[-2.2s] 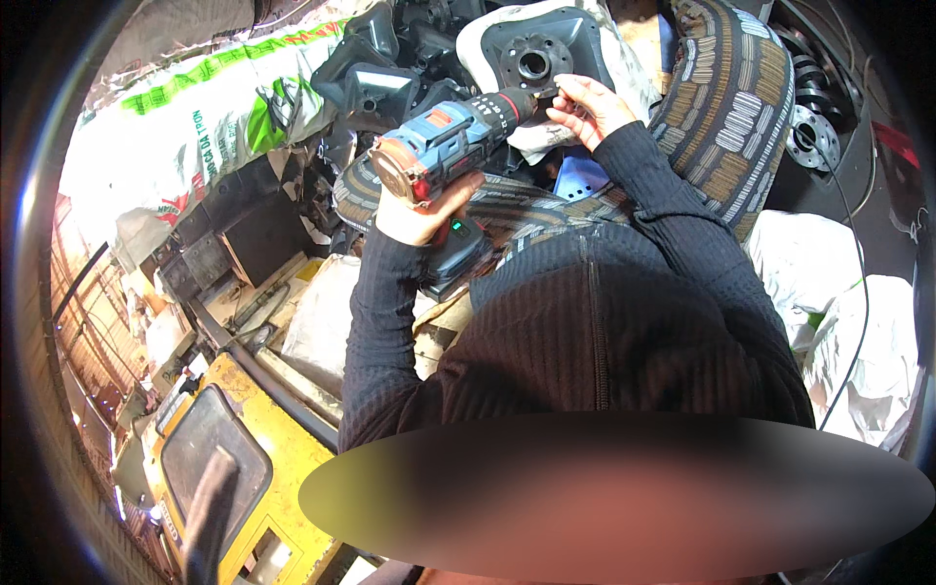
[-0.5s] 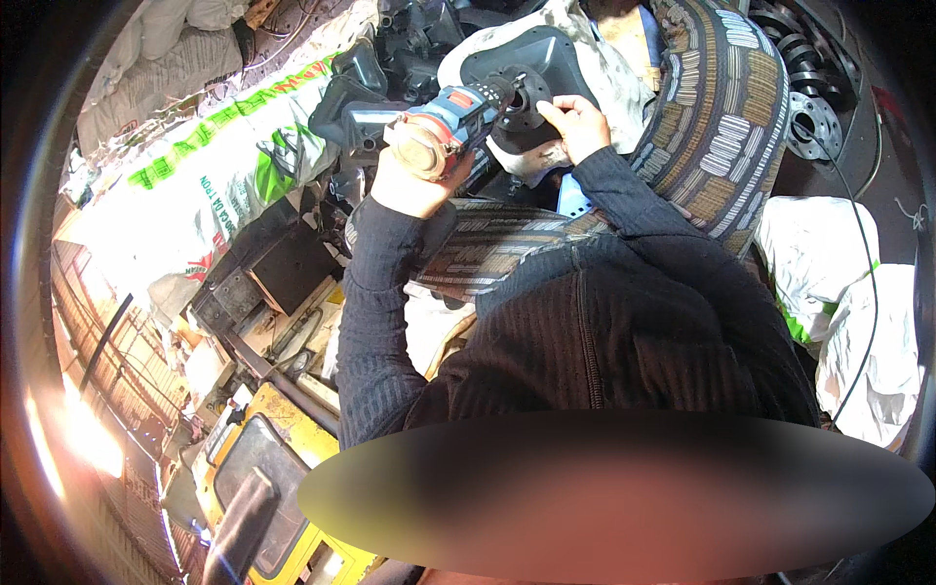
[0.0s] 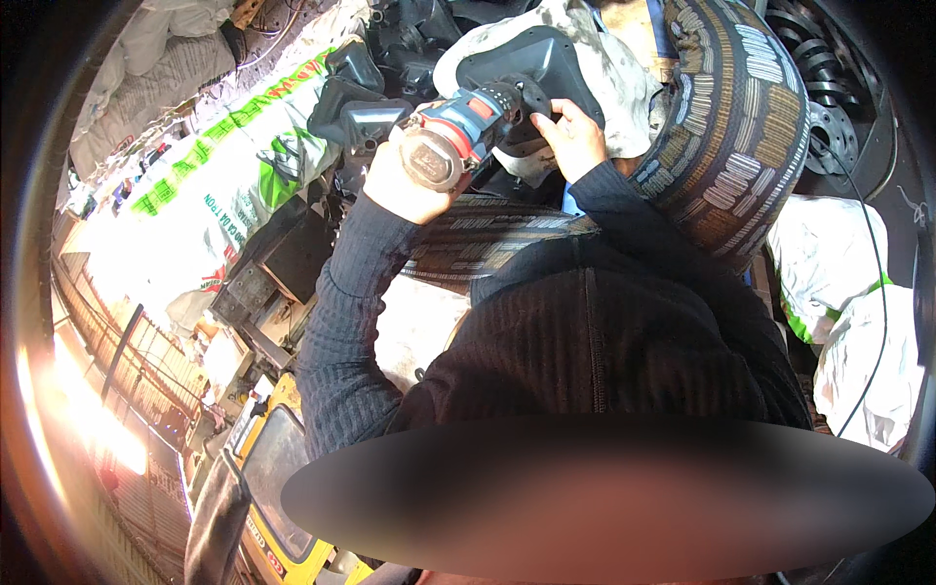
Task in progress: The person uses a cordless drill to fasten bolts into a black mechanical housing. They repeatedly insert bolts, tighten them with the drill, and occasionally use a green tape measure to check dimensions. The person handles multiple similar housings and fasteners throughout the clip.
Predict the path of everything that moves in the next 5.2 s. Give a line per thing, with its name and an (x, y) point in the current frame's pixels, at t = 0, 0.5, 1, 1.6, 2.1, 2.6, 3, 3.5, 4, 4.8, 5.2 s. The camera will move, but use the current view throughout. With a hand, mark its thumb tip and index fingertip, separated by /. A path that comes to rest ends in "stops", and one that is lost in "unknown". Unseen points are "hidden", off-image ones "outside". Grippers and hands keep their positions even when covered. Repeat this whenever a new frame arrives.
blue and red cordless drill: (456, 132) (451, 114) (513, 281) (500, 288) stops
black square housing with flange: (526, 85) (531, 85) outside (390, 2) (451, 15) (447, 44) hidden hidden hidden hidden hidden
black square housing: (371, 126) (371, 126) (371, 126) (360, 119) (346, 113) (499, 102) (514, 100) (513, 92) (541, 73) (520, 126) (520, 126)
left hand: (465, 173)/(443, 117) (477, 149)/(462, 111) (519, 312)/(502, 254) (359, 93)/(338, 87) (347, 103)/(344, 96) (539, 112)/(569, 86) (452, 101)/(450, 99) (381, 290)/(385, 285) (516, 248)/(522, 245) (532, 262)/(540, 263) (403, 244)/(413, 241)
right hand: (534, 121)/(546, 112) (534, 110)/(546, 102) outside outside outside outside (599, 3)/outside (545, 109)/(553, 99) (605, 167)/(601, 147) (575, 220)/(585, 206) (566, 61)/(575, 43)

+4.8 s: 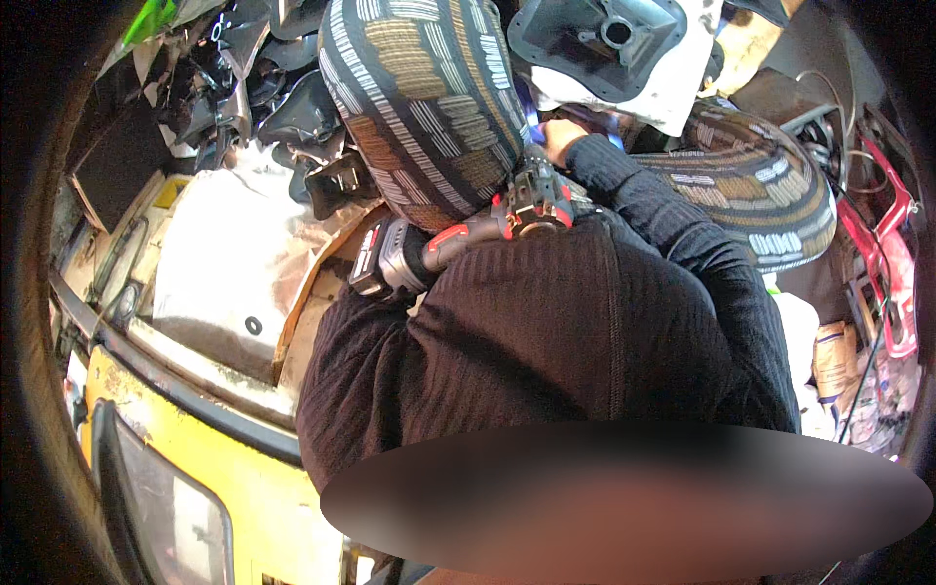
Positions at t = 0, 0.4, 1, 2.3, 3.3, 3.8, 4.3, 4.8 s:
black square housing: (600, 39) (600, 39) (593, 4) (630, 63) stops
round metal flange with holes: hidden hidden hidden hidden (817, 372) (646, 145) (659, 100) (686, 141)
dark crate of metal flanges: (810, 164) (810, 164) (810, 164) (810, 164) (810, 164) (810, 164) (810, 164) (759, 152)
thin black cable: (782, 290) (782, 290) (782, 290) (725, 323) (701, 411) hidden hidden hidden
left hand: (468, 188)/(471, 191) (304, 127)/(318, 127) outside (608, 56)/(633, 41) (794, 257)/(876, 335) (609, 43)/outside (593, 26)/outside (606, 49)/outside
right hand: (532, 153)/(542, 141) (718, 42)/(717, 32) (694, 14)/(703, 16) (831, 292)/(833, 287) (868, 279)/(863, 225) (694, 269)/(697, 264) (761, 145)/(733, 139) (734, 137)/(721, 145)

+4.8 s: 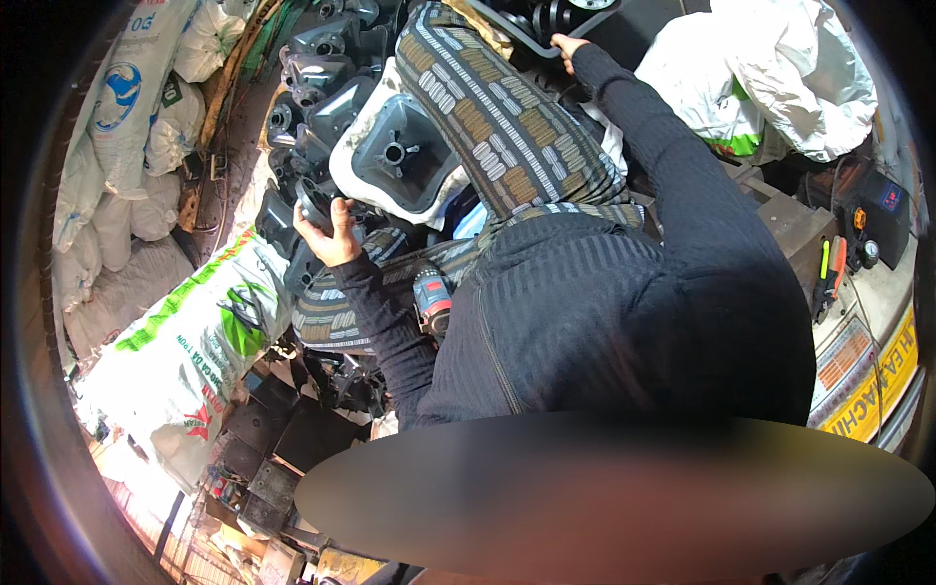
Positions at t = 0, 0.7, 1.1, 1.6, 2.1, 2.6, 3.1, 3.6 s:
blue and red cordless drill: (431, 300) (431, 300) (431, 300) (437, 304) (355, 269) (365, 262) (377, 256) (362, 248)
round metal flange with holes: (317, 209) (386, 155) (372, 153) stops
handful of small bolts: hidden hidden (433, 126) (416, 151) (421, 153) (422, 158) stops
left hand: (338, 200)/(303, 198) (436, 166)/(381, 139) (383, 266)/(367, 258) (465, 313)/(412, 297) (405, 278)/(377, 262) (409, 264)/(388, 246) (411, 263)/(388, 241) (397, 259)/(389, 252)
right hand: (547, 40)/(558, 54) (404, 56)/(380, 72) (422, 106)/(407, 111) (397, 138)/(385, 147) (403, 137)/(392, 147) (405, 141)/(399, 145) stops

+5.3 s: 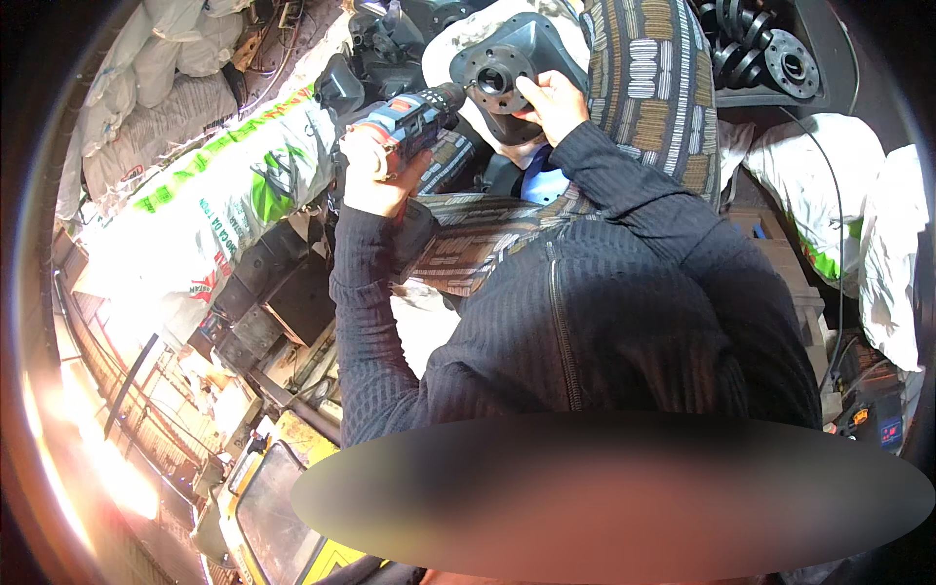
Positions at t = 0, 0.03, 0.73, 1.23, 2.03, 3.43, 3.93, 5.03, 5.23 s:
blue and red cordless drill: (398, 132) (399, 132) (414, 101) (424, 91) (456, 184) (476, 199) (431, 171) (444, 124) (435, 136)
handful of small bolts: hidden hidden hidden hidden (552, 104) (538, 122) hidden hidden hidden
left hand: (417, 158)/(398, 121) (420, 156)/(398, 120) (421, 138)/(410, 109) (422, 121)/(415, 97) (485, 214)/(475, 181) (491, 229)/(465, 169) (449, 200)/(434, 170) (454, 159)/(435, 128) (450, 174)/(432, 142)
right hand: (519, 83)/(525, 84) (519, 83)/(525, 86) (525, 91)/(549, 106) (527, 89)/(548, 104) (546, 85)/(535, 72) (533, 98)/(524, 96) (549, 93)/(545, 94) (532, 88)/(539, 90) (546, 88)/(544, 84)

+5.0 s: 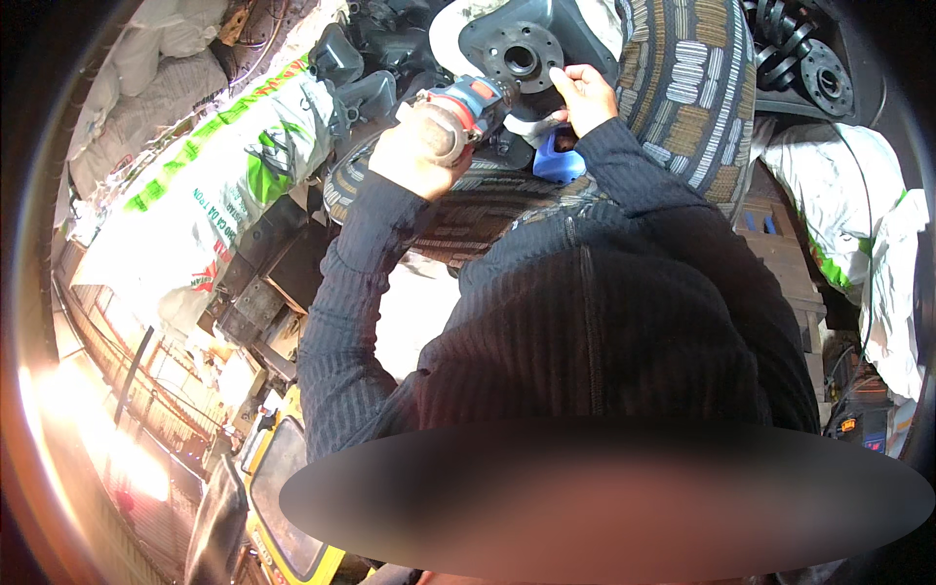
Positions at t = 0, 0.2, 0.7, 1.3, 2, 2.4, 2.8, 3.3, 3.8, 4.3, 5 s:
blue and red cordless drill: (456, 114) (447, 128) (474, 182) (488, 185) (450, 151) (474, 131) (481, 118) (484, 103) (459, 167) (478, 173) (437, 121)
left hand: (467, 152)/(446, 117) (464, 169)/(443, 135) (498, 218)/(485, 182) (503, 218)/(490, 171) (475, 189)/(462, 151) (482, 169)/(464, 133) (487, 160)/(470, 109) (487, 148)/(472, 97) (488, 206)/(478, 171) (500, 218)/(475, 166) (470, 159)/(442, 119)
right hand: (550, 73)/(556, 74) (566, 74)/(563, 68) (569, 84)/(555, 73) (566, 81)/(551, 74) (573, 87)/(557, 75) (549, 79)/(547, 80) (543, 84)/(542, 85) (548, 83)/(544, 87) (571, 82)/(552, 76) (562, 77)/(544, 77) (554, 74)/(555, 77)

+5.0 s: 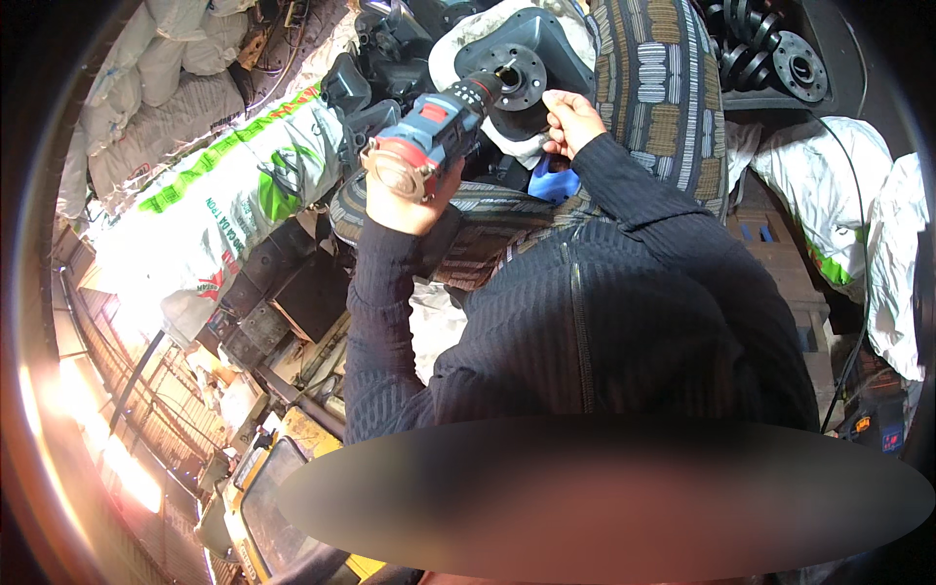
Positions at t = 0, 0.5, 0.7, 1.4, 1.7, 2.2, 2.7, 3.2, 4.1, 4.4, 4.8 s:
blue and red cordless drill: (431, 135) (436, 86) (439, 89) (440, 82) (472, 220) (472, 265) (482, 258) stops
black square housing: (525, 64) (526, 64) (527, 61) (523, 60) (510, 74) (508, 81) stops
green utility knife: hidden hidden hidden hidden hidden (527, 493) (527, 493) (526, 475) (345, 276) (343, 268) (350, 216)
left hand: (461, 169)/(436, 133) (436, 123)/(438, 97) (443, 131)/(440, 99) (459, 123)/(444, 89) (461, 257)/(457, 210) (496, 248)/(481, 235) (547, 390)/(539, 394) (550, 419)/(547, 417) (414, 190)/(413, 161) (468, 204)/(475, 158) (477, 133)/(458, 100)
right hand: (542, 94)/(543, 98) (532, 101)/(533, 107) (531, 104)/(535, 112) (522, 97)/(532, 102) (541, 69)/(547, 68) outside (457, 16)/(474, 1) (427, 0)/outside (464, 91)/(459, 96) (483, 119)/(474, 124) (533, 72)/(524, 57)

